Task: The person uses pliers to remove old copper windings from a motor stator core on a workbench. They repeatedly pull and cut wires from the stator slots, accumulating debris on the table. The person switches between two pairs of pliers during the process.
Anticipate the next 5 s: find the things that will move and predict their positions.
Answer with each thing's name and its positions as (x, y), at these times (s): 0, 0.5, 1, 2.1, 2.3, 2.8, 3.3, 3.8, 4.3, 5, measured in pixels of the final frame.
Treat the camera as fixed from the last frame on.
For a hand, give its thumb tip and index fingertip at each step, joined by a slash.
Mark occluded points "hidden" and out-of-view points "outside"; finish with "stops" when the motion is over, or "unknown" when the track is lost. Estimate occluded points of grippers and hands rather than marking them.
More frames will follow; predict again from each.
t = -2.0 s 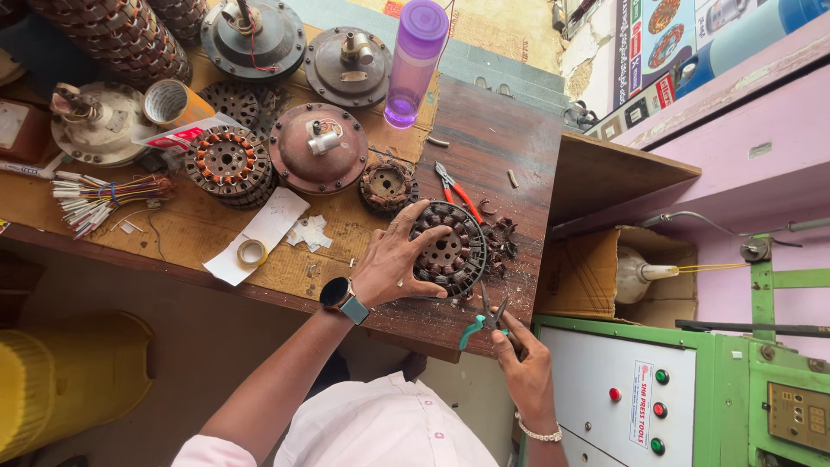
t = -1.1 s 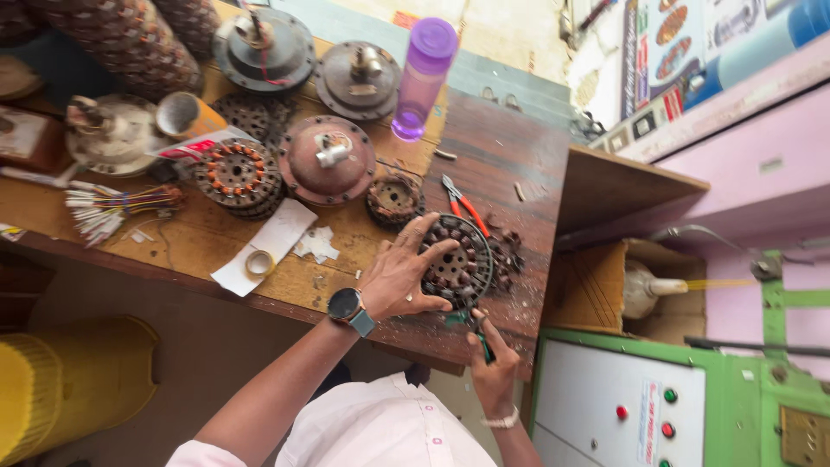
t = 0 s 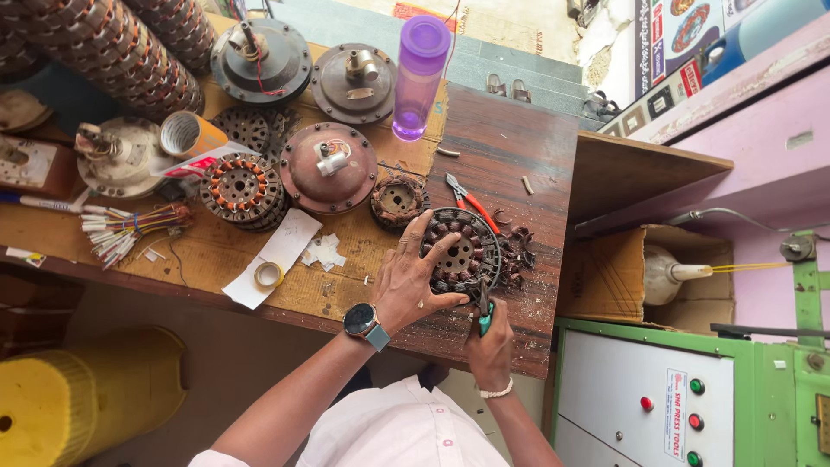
teal-handled pliers: (484, 311) (492, 324) (484, 301) (501, 333) (487, 327) (491, 323) (477, 321) (477, 311) (476, 321) (468, 329)
left hand: (464, 304)/(456, 235) (462, 302)/(454, 234) (463, 301)/(453, 232) (452, 268)/(460, 238) (460, 250)/(462, 222) (456, 245)/(461, 217) (448, 235)/(458, 206) (444, 225)/(462, 209) stops
right hand: (478, 311)/(484, 302) (496, 322)/(467, 328) (474, 295)/(484, 301) (506, 347)/(515, 320) (487, 342)/(497, 316) (494, 337)/(496, 308) (473, 329)/(487, 304) (475, 330)/(471, 314) (462, 331)/(469, 336) (472, 334)/(448, 318)

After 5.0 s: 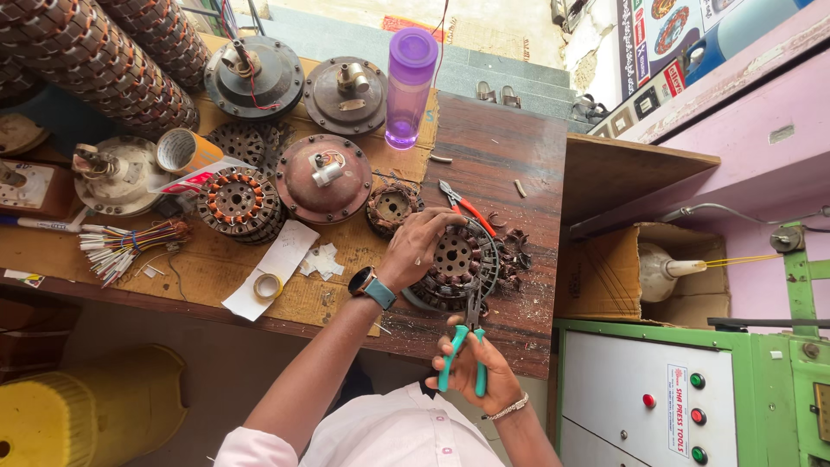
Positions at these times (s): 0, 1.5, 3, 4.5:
teal-handled pliers: (469, 332) (504, 341) (515, 317) (498, 332)
left hand: (442, 231)/(460, 220) (435, 235)/(453, 228) (424, 246)/(437, 243) (420, 247)/(432, 234)
right hand: (474, 337)/(449, 322) (492, 348)/(490, 338) (519, 322)/(524, 298) (511, 341)/(518, 313)

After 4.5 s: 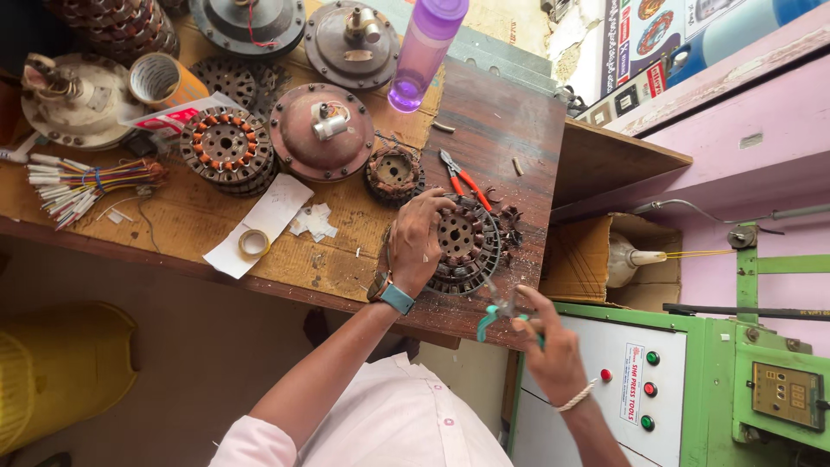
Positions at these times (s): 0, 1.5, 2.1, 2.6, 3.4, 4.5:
teal-handled pliers: (503, 311) (484, 290) (492, 300) (477, 299) (477, 301) (489, 320)
dark stator core with old copper windings: (454, 244) (468, 234) (474, 230) (468, 235) (462, 241) (464, 245)
left hand: (433, 219)/(448, 206) (470, 183)/(463, 182) (488, 207)/(467, 142) (485, 204)/(479, 176) (475, 208)/(469, 182) (469, 198)/(457, 191)
right hand: (517, 321)/(524, 294) (494, 299)/(514, 276) (488, 308)/(479, 321) (472, 311)/(462, 302) (476, 298)/(481, 297) (491, 329)/(496, 303)

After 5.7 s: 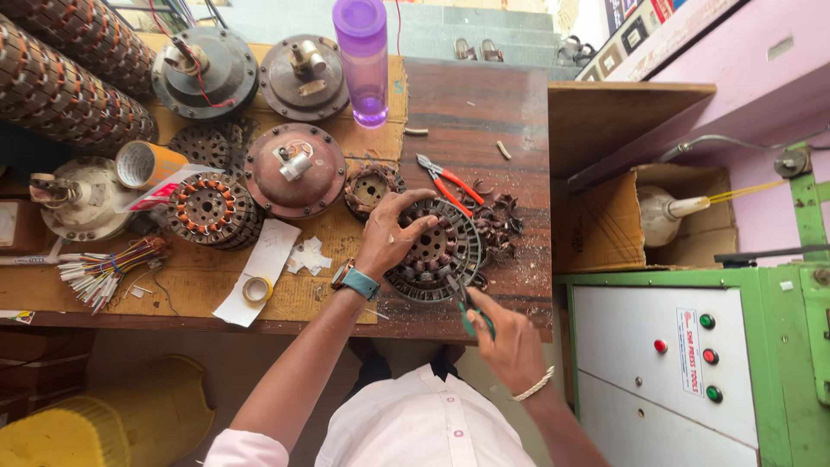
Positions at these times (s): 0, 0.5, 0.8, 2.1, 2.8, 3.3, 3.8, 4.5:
teal-handled pliers: (469, 310) (462, 299) (458, 311) (471, 300) (519, 292) (500, 278) (530, 302) (535, 321)
left hand: (437, 219)/(432, 191) (436, 222)/(428, 194) (440, 218)/(425, 191) (435, 215)/(421, 192) (440, 220)/(427, 197) (427, 219)/(414, 201) (469, 271)/(466, 272) (477, 210)/(476, 179)
right hand: (472, 311)/(471, 287) (464, 309)/(477, 286) (465, 324)/(443, 307) (459, 314)/(461, 318) (502, 305)/(499, 306) (498, 280)/(510, 266) (534, 307)/(543, 294) (540, 332)/(544, 316)

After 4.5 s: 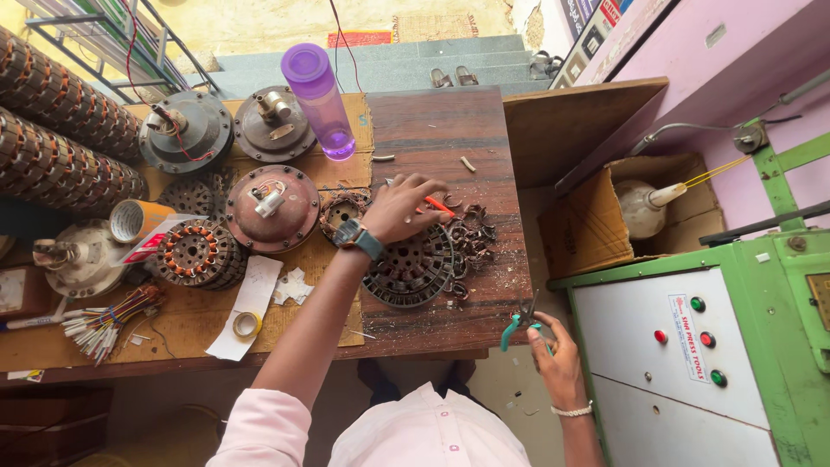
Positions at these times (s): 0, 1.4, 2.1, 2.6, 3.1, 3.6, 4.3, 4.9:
teal-handled pliers: (525, 320) (459, 313) (444, 319) (463, 309) (450, 312) (489, 312) (476, 301) (454, 296)
left hand: (449, 218)/(446, 190) (426, 217)/(425, 207) (434, 235)/(423, 203) (434, 234)/(422, 200) (431, 229)/(419, 202) (426, 229)/(413, 204) (414, 215)/(400, 203) (413, 216)/(405, 202)
right hand: (530, 331)/(534, 315) (452, 315)/(453, 285) (453, 324)/(426, 325) (460, 320)/(463, 313) (456, 310)/(431, 321) (469, 320)/(467, 319) (481, 316)/(488, 290) (464, 307)/(464, 289)

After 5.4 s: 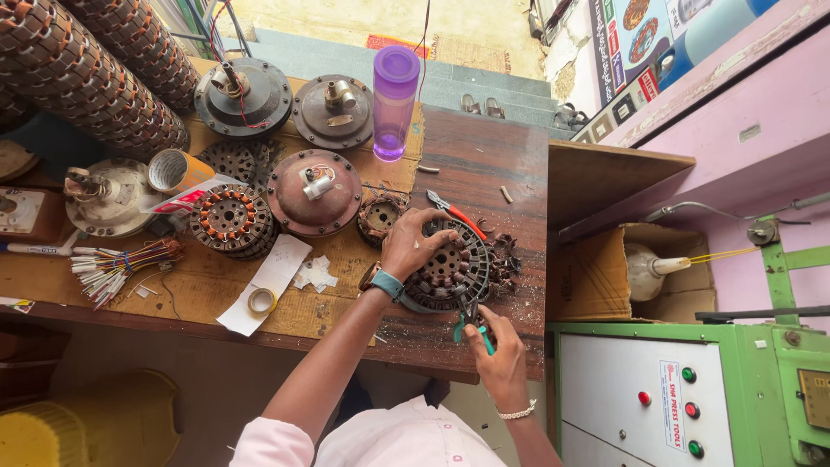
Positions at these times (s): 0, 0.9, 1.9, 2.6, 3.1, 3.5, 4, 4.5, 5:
left hand: (457, 235)/(446, 218) (456, 228)/(441, 211) (448, 229)/(436, 214) (449, 231)/(441, 212) (443, 237)/(445, 213) (440, 231)/(442, 209) (442, 234)/(443, 211) stops
right hand: (469, 330)/(484, 309) (452, 333)/(452, 331) (458, 337)/(456, 321) (460, 336)/(461, 332) (480, 332)/(462, 331) (466, 334)/(470, 331) (469, 346)/(459, 319) (475, 349)/(446, 334) (461, 326)/(474, 331)

